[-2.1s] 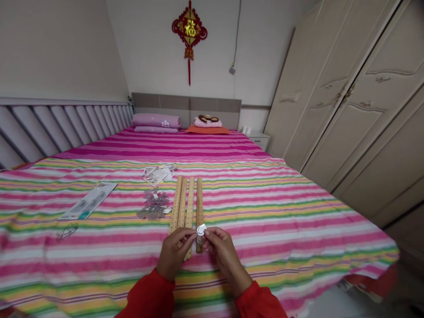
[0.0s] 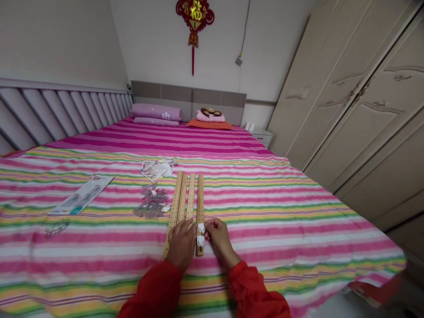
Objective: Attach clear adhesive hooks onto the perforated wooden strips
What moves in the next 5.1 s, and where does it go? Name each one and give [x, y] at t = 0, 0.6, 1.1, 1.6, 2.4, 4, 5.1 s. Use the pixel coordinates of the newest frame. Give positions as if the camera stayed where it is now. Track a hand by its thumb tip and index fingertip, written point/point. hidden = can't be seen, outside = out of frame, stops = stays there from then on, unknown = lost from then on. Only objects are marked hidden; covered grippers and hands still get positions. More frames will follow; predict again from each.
white-backed adhesive hook: [165, 209] [165, 209] [165, 209] [165, 209] [165, 209] [165, 209] [155, 208]
left hand: [193, 234]/[199, 224] [194, 236]/[200, 226] [195, 231]/[201, 222] [195, 229]/[201, 221] [195, 227]/[200, 219] [191, 232]/[199, 222] [153, 209]/[151, 208]

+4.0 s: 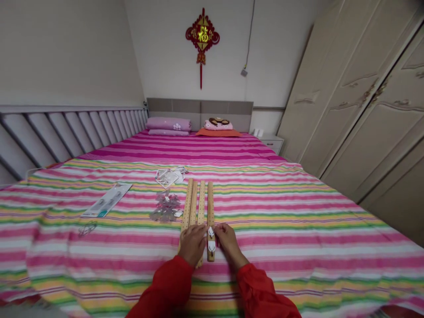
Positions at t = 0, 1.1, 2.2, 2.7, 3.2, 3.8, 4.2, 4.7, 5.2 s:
white-backed adhesive hook: [178, 213] [169, 212] [209, 223] [210, 218] stops
left hand: [203, 237]/[210, 227] [168, 213]/[166, 213] [209, 229]/[205, 221] [210, 219]/[207, 219] [211, 214]/[210, 215] [205, 219]/[209, 214] [205, 219]/[209, 214] [204, 220]/[210, 215] [204, 223]/[211, 216]
right hand: [212, 224]/[216, 230] [217, 223]/[218, 229] [214, 223]/[216, 225] [216, 219]/[216, 218] [213, 213]/[214, 215] stops

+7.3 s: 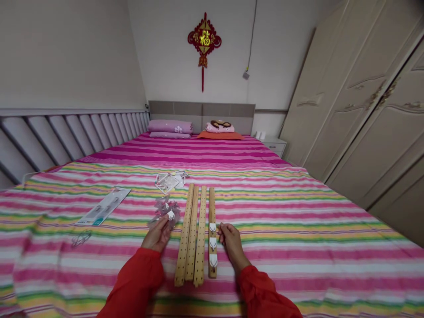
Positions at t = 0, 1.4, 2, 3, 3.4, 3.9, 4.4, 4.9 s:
white-backed adhesive hook: [170, 215] [205, 216] [213, 212] stops
left hand: [169, 218]/[169, 215] [205, 217]/[203, 214] [211, 211]/[210, 211] [210, 213]/[210, 213] [210, 213]/[210, 212] [212, 216]/[213, 214] [204, 203]/[204, 204] [181, 254]/[178, 238]
right hand: [221, 222]/[221, 231] [208, 214]/[209, 216] [215, 210]/[216, 213] [215, 212]/[217, 215] [215, 211]/[218, 215] [213, 211]/[218, 216] [219, 208]/[218, 217] [219, 210]/[218, 217]

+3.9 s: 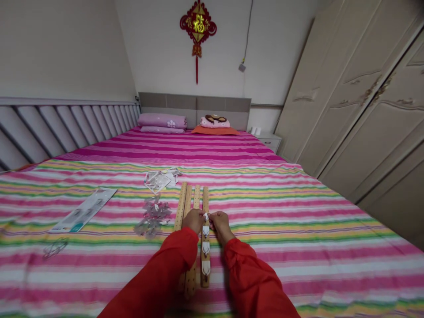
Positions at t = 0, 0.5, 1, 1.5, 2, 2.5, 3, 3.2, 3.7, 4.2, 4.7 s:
white-backed adhesive hook: hidden hidden hidden hidden hidden [157, 205] [155, 202] [155, 201] [177, 205] [204, 203] [206, 202]
left hand: [205, 217]/[206, 214] [196, 205]/[196, 205] [170, 262]/[167, 243] [171, 252]/[175, 235] [156, 206]/[157, 205] [157, 202]/[152, 209] unknown
right hand: [206, 212]/[212, 217] [213, 209]/[212, 218] [213, 211]/[211, 218] [212, 212]/[212, 219] [212, 212]/[212, 220] [212, 212]/[212, 219] [212, 212]/[212, 219] [212, 212]/[212, 219] [212, 210]/[212, 215] [207, 201]/[208, 204] [207, 201]/[210, 202]

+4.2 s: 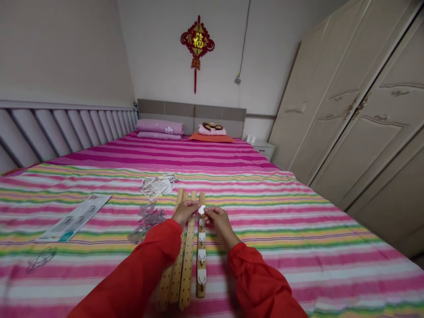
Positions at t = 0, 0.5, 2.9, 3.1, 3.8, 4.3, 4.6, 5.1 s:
white-backed adhesive hook: [201, 210] [202, 209] [208, 225] stops
perforated wooden strip: [202, 235] [202, 235] [201, 234] [202, 234] [209, 256] stops
right hand: [204, 208]/[205, 211] [204, 208]/[207, 209] [208, 218]/[207, 227] [207, 220]/[206, 230] [211, 239]/[213, 249] [215, 242]/[213, 245] stops

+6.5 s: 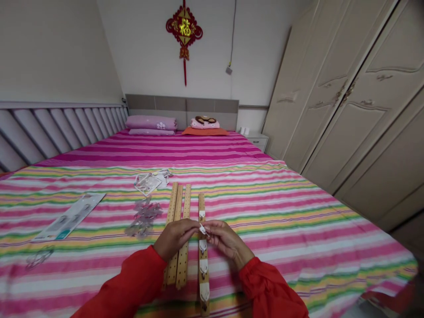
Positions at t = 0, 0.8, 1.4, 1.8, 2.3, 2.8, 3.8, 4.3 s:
white-backed adhesive hook: [203, 230] [201, 202] stops
left hand: [197, 229]/[202, 227] [204, 200]/[198, 200] [200, 202]/[199, 200] [199, 202]/[200, 201] [200, 204]/[202, 201] [201, 205]/[203, 205] [148, 250]/[147, 241] [157, 263]/[157, 250]
right hand: [204, 228]/[202, 224] [203, 200]/[205, 202] [204, 200]/[205, 202] [204, 202]/[206, 203] [205, 203]/[206, 203] [204, 204]/[207, 204] [210, 217]/[212, 219] [212, 223]/[214, 224]

